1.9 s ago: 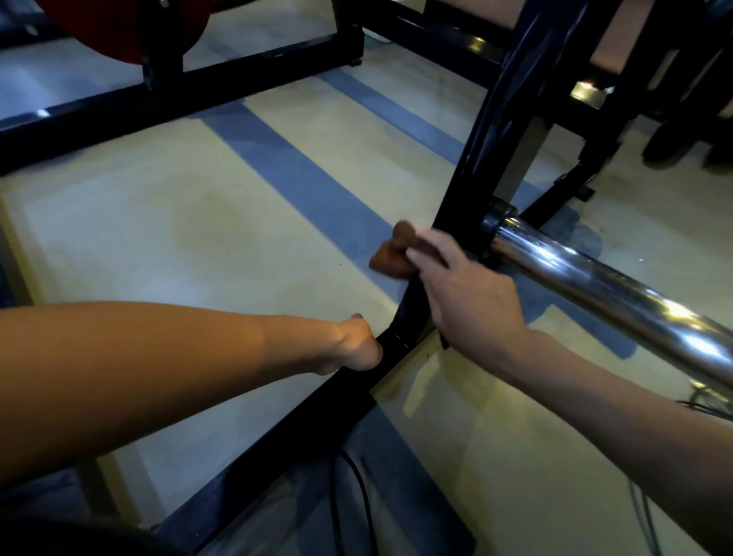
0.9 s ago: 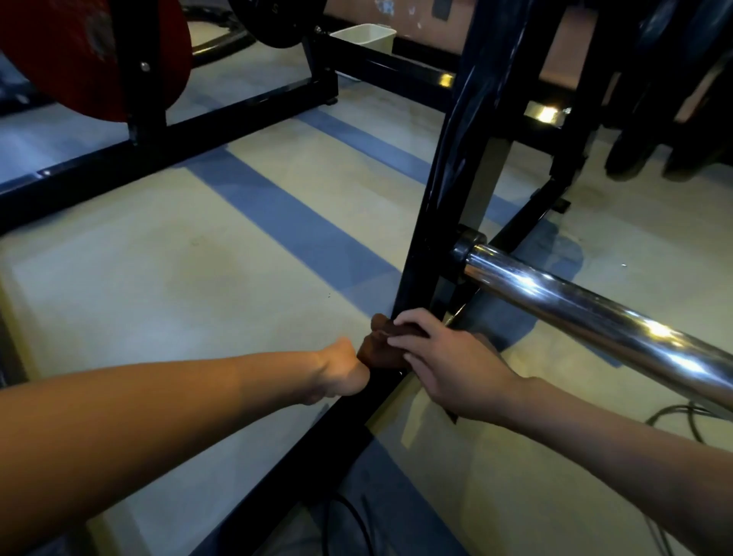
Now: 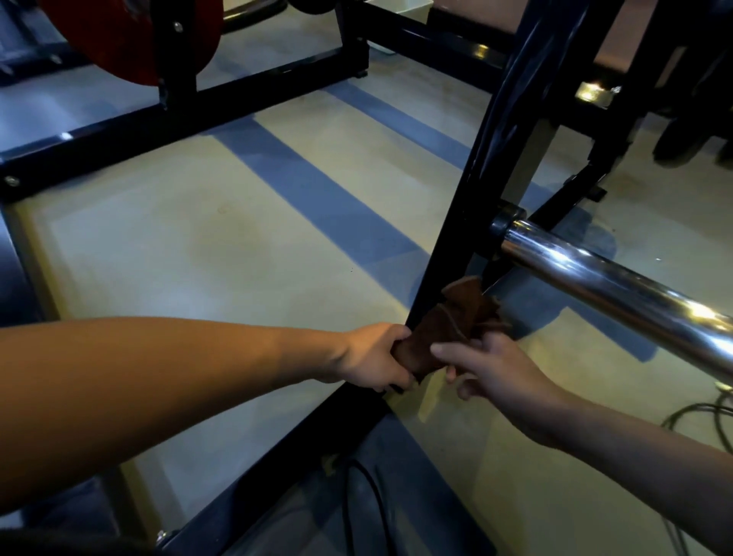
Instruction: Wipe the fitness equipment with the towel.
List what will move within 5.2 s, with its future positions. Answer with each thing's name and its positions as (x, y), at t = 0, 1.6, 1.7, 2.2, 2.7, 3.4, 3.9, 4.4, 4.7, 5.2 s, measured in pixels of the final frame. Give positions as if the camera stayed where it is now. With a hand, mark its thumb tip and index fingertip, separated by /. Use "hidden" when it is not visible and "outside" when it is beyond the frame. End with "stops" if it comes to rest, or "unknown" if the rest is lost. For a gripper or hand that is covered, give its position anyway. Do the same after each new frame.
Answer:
brown towel: (449, 327) (402, 284) (409, 275) (434, 193) (483, 74) (473, 124) outside outside (478, 120) (528, 14)
left hand: (415, 387)/(415, 362) (366, 361)/(364, 377) (371, 329)/(371, 348) (389, 118)/(404, 138) (437, 102)/(452, 139) (437, 77)/(476, 137) (437, 96)/(472, 152) (442, 100)/(476, 154) (444, 99)/(475, 151) (455, 105)/(480, 153)
right hand: (431, 342)/(431, 334) (435, 318)/(413, 278) (438, 296)/(411, 258) (460, 211)/(436, 170) (524, 104)/(503, 49) (504, 155)/(491, 101) (586, 12)/outside outside (492, 144)/(500, 99) (555, 52)/(550, 1)

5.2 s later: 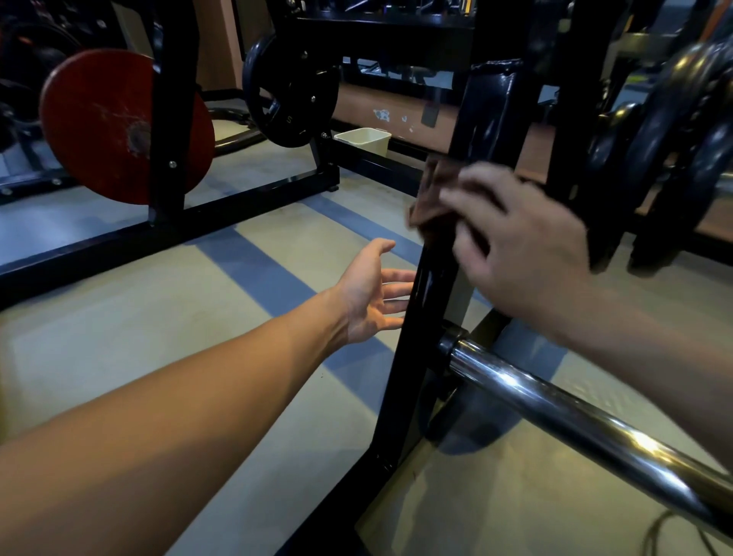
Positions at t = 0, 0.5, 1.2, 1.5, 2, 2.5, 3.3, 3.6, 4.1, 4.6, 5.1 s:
brown towel: (436, 197) (456, 144) (443, 175) (452, 148) (431, 218) (423, 236) (423, 244) (417, 265) (428, 216) (430, 220) (407, 297)
left hand: (396, 247)/(421, 281) (394, 248)/(420, 280) (395, 247)/(422, 280) (394, 248)/(421, 280) (397, 247)/(422, 280) (395, 246)/(422, 279) (388, 246)/(420, 282) (386, 246)/(418, 282) (385, 251)/(416, 285) (385, 254)/(415, 290) (378, 255)/(407, 291)
right hand: (460, 223)/(451, 188) (478, 166)/(477, 123) (468, 192)/(463, 156) (481, 155)/(474, 114) (457, 225)/(445, 192) (447, 251)/(438, 220) (446, 259)/(436, 241) (437, 289)/(427, 261) (449, 232)/(441, 206) (453, 226)/(444, 207) (432, 318)/(420, 301)

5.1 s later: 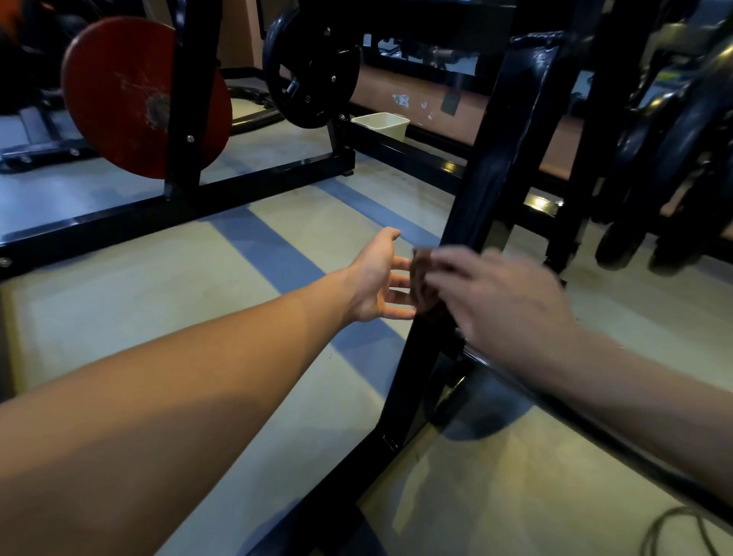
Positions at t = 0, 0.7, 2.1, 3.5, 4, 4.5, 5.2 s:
brown towel: (425, 279) (454, 201) (488, 93) (361, 315) (350, 325) (338, 308) (319, 330)
left hand: (397, 236)/(424, 273) (403, 232)/(431, 273) (410, 231)/(437, 273) (336, 233)/(326, 251) (352, 295)/(359, 304) (317, 270)/(325, 275) (308, 290)/(322, 261)
right hand: (449, 301)/(438, 283) (476, 207)/(467, 188) (512, 86)/(504, 63) (379, 294)/(342, 290) (375, 290)/(357, 289) (368, 319)/(360, 312) (339, 342)/(351, 315)

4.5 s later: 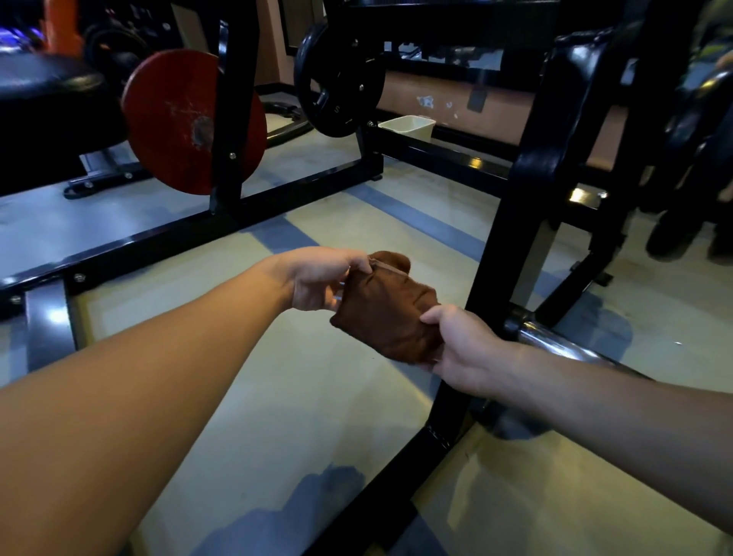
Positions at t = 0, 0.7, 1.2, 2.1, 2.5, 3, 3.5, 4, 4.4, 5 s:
brown towel: (387, 310) (369, 331) (387, 331) (427, 287) (430, 295) (467, 258) (443, 342) (485, 217) (514, 122) (505, 151)
left hand: (367, 274)/(375, 279) (359, 293)/(369, 265) (356, 305)/(360, 307) (417, 250)/(410, 295) (438, 239)/(440, 256) (459, 224)/(467, 237) (436, 236)/(467, 279) (451, 220)/(485, 260) (446, 212)/(489, 252) (451, 214)/(493, 253)
right hand: (417, 320)/(408, 313) (390, 342)/(399, 316) (402, 350)/(415, 352) (416, 258)/(417, 265) (425, 255)/(434, 250) (465, 275)/(467, 221) (462, 372)/(451, 327) (515, 239)/(500, 202) (562, 135)/(540, 91) (551, 160)/(527, 124)

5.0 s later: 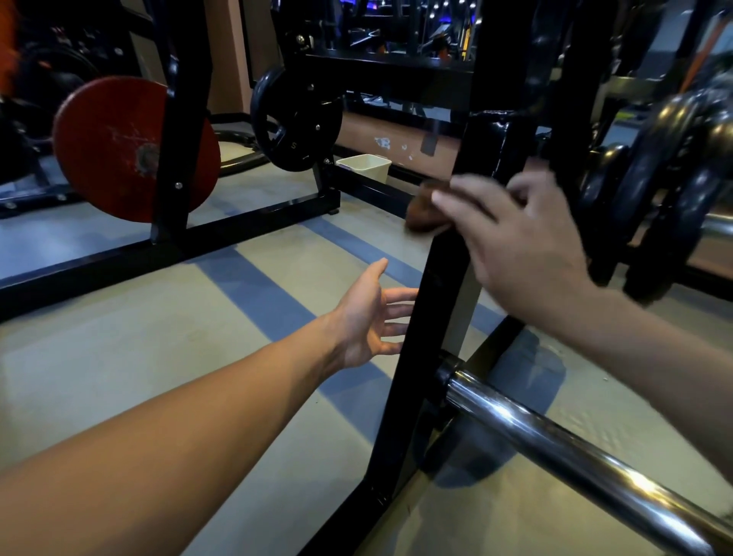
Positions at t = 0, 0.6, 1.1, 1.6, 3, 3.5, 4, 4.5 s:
brown towel: (429, 209) (392, 343) (386, 365) (350, 463) hidden (397, 298) (436, 147) (364, 304)
left hand: (385, 263)/(427, 301) (371, 275)/(407, 308) (367, 326)/(385, 350) (353, 357)/(356, 367) (344, 314)/(356, 322) (360, 307)/(375, 319) (394, 299)/(407, 322) (325, 384)/(330, 396)
right hand: (470, 219)/(447, 185) (430, 366)/(405, 327) (425, 381)/(402, 345) (389, 490)/(358, 453) (362, 434)/(364, 410) (390, 303)/(412, 287) (441, 141)/(464, 118) (379, 392)/(390, 381)

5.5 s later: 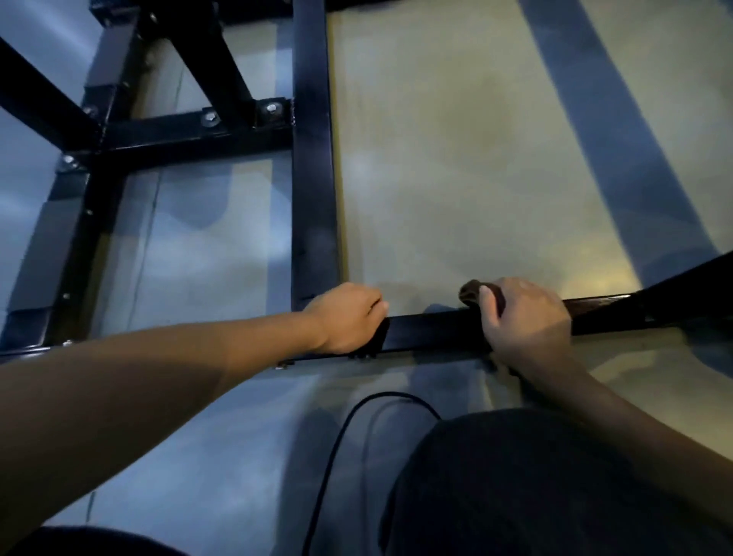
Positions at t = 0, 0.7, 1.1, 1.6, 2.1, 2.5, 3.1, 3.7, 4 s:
brown towel: (481, 296) (336, 294) (359, 304) (521, 294) (533, 293) (539, 292) (596, 284) outside hidden
left hand: (383, 300)/(367, 322) (238, 366)/(227, 344) (247, 375)/(245, 339) (380, 294)/(352, 293) (438, 302)/(424, 313) (455, 299)/(435, 312) (494, 256)/(488, 268) outside unknown
right hand: (489, 289)/(498, 298) (314, 332)/(317, 307) (372, 324)/(372, 292) (537, 295)/(541, 299) (543, 296)/(545, 294) (544, 307)/(539, 289) (624, 255)/(598, 241) outside unknown

